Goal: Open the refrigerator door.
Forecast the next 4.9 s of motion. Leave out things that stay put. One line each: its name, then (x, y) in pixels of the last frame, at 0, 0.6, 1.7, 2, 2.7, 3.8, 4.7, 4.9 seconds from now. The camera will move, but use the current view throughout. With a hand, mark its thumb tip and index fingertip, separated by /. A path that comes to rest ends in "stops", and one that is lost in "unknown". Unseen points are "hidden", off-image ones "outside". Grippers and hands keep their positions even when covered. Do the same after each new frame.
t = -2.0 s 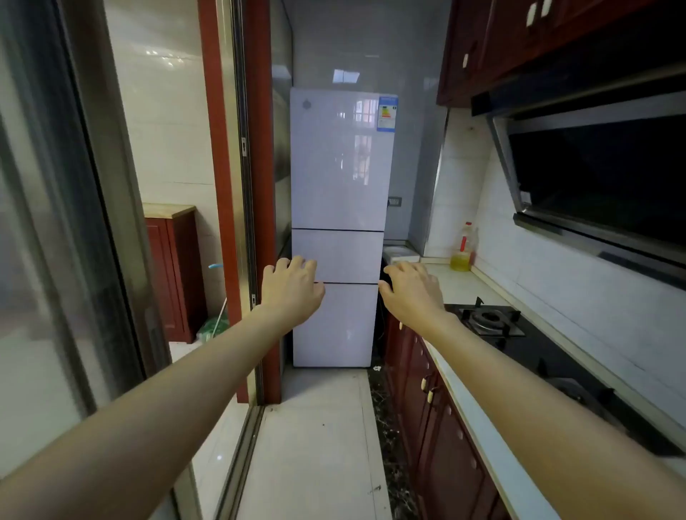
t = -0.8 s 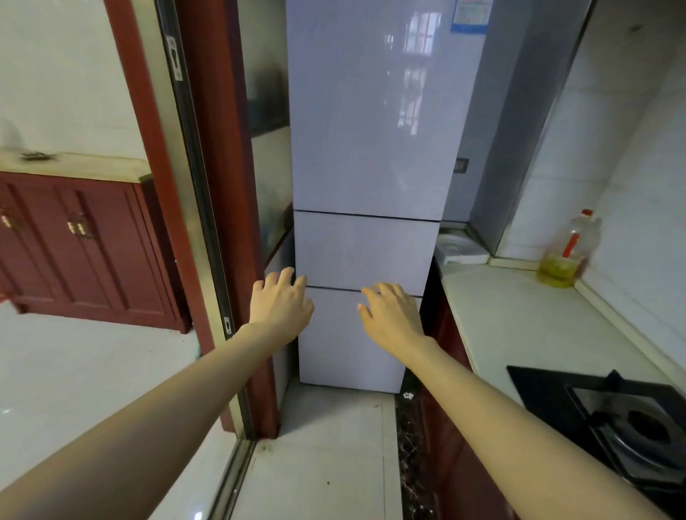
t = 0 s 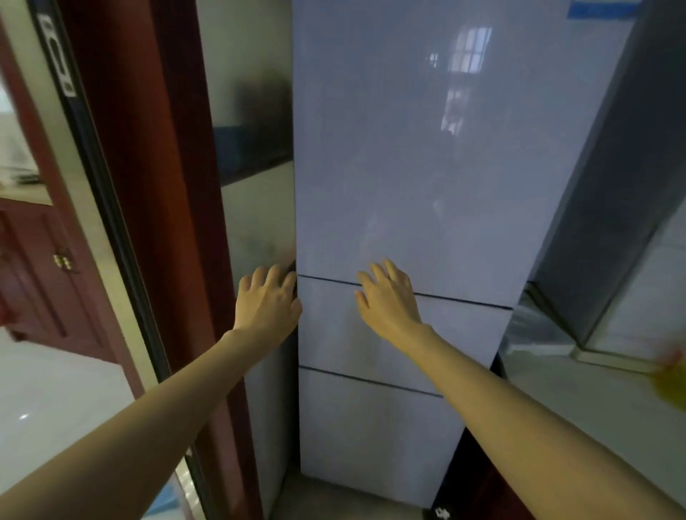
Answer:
white upper refrigerator door: (434, 145) (434, 145) (402, 141) (433, 131) (553, 176) outside outside outside
left hand: (297, 294)/(295, 273) (285, 222)/(278, 198) (266, 266)/(264, 246) (252, 286)/(248, 258) (320, 395)/(318, 341) outside outside outside
right hand: (359, 287)/(363, 273) (304, 205)/(296, 185) (283, 230)/(286, 212) (287, 262)/(286, 235) (401, 400)/(401, 333) outside outside outside

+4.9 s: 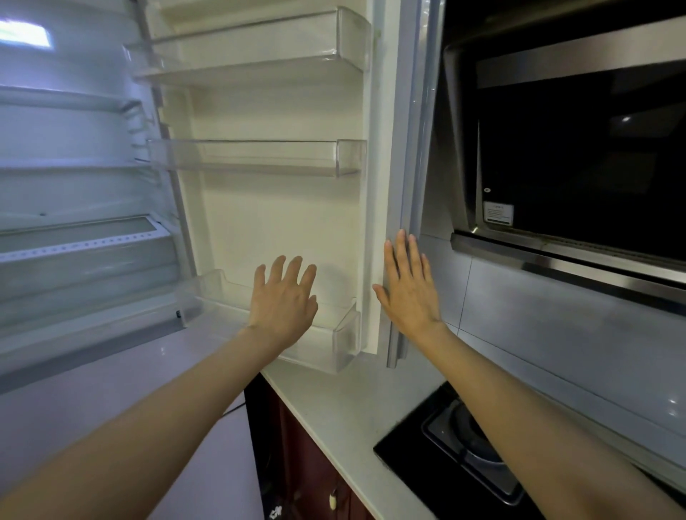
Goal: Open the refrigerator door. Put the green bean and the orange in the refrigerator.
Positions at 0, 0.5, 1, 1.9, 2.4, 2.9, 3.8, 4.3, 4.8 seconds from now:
white upper refrigerator door: (287, 177) (320, 302) stops
left hand: (311, 292)/(308, 262) (309, 297)/(305, 268) (318, 332)/(310, 304) outside outside unknown
right hand: (378, 282)/(393, 241) (383, 286)/(395, 240) (391, 308)/(393, 288) outside unknown

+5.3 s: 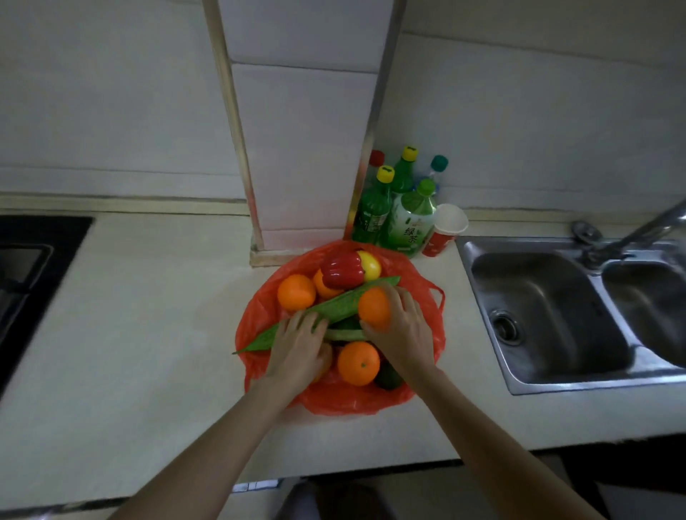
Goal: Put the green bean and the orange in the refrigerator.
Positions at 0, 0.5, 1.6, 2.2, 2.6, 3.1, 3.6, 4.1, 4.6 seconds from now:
green bean: (334, 335) (365, 334) outside hidden hidden hidden hidden hidden hidden
orange: (376, 307) (433, 348) (209, 438) outside hidden hidden hidden hidden hidden
left hand: (322, 355)/(321, 328) (333, 341)/(346, 318) outside unknown
right hand: (361, 324)/(382, 284) (411, 364)/(442, 325) (207, 481)/(190, 417) unknown

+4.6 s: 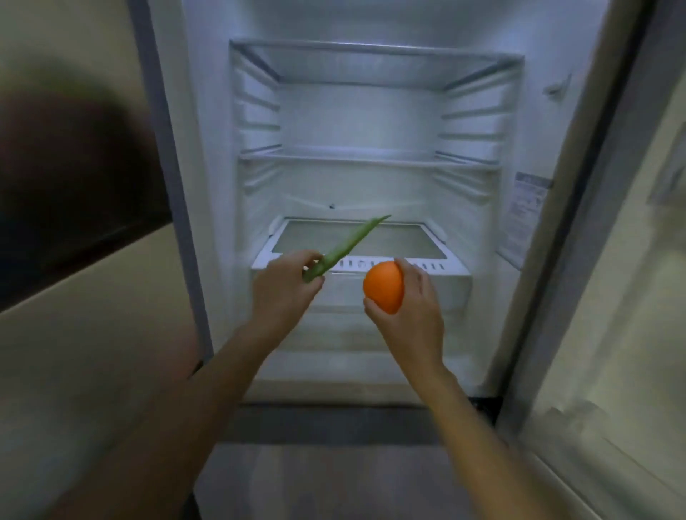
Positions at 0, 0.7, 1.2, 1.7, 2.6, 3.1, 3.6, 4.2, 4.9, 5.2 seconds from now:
green bean: (345, 247) (364, 218) (356, 235) (346, 237) stops
orange: (385, 286) (405, 265) (399, 268) (388, 299) (399, 331) (402, 337) (398, 322) (394, 320) (363, 256) (341, 268)
clear plastic refrigerator drawer: (359, 300) (359, 300) (359, 300) (359, 300) (359, 300) (359, 312) (361, 326) (362, 335) stops
left hand: (321, 278)/(323, 260) (347, 230)/(349, 219) (342, 225)/(341, 219) (331, 289)/(327, 275) (319, 326)/(318, 318) (320, 349)/(313, 330) (317, 366)/(310, 343) (314, 375)/(308, 353) (293, 338)/(289, 297) (295, 342)/(291, 302)
right hand: (363, 300)/(397, 258) (381, 268)/(406, 232) (378, 269)/(401, 231) (369, 312)/(395, 273) (377, 341)/(400, 300) (379, 349)/(404, 307) (374, 342)/(402, 295) (370, 339)/(398, 292) (343, 279)/(364, 231) (334, 294)/(321, 247)

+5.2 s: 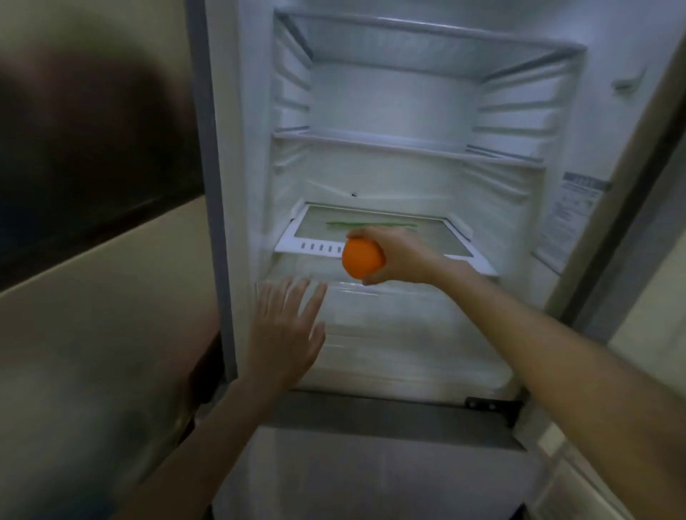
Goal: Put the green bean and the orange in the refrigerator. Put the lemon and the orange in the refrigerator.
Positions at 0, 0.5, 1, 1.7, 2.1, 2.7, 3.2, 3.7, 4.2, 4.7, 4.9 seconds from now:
orange: (363, 257) (353, 281) (342, 303) (304, 280) stops
left hand: (318, 328)/(317, 287) (317, 322)/(317, 282) (316, 322)/(315, 282) (313, 330)/(317, 289) (305, 405)/(306, 358) outside unknown

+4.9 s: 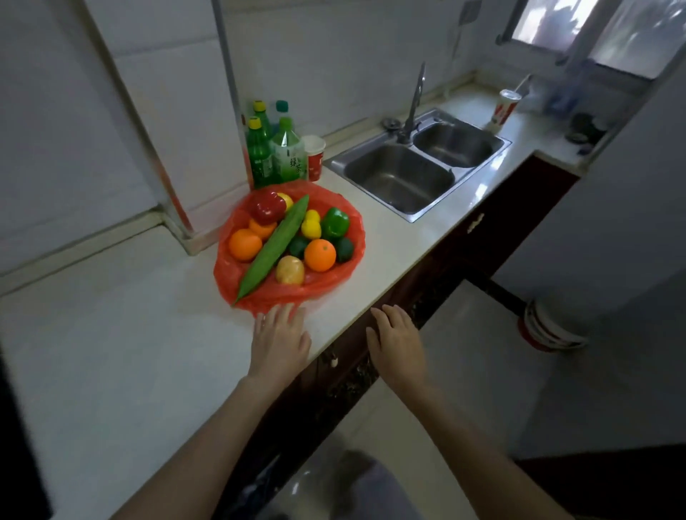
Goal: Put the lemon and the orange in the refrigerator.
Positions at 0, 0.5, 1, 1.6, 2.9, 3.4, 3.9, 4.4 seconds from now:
orange: (319, 255) (319, 255) (319, 255) (318, 255) (371, 216) (280, 225) outside hidden
small yellow lemon: (311, 228) (311, 228) (311, 228) (311, 228) (314, 230) (229, 269) outside hidden
left hand: (302, 340)/(299, 317) (301, 284)/(291, 268) (281, 273)/(269, 261) (287, 270)/(272, 259) (314, 233)/(315, 218) (247, 275)/(225, 253) outside unknown
right hand: (372, 330)/(377, 312) (355, 259)/(354, 245) (320, 237)/(316, 223) (319, 266)/(309, 244) (367, 232)/(368, 200) (286, 243)/(267, 209) outside unknown

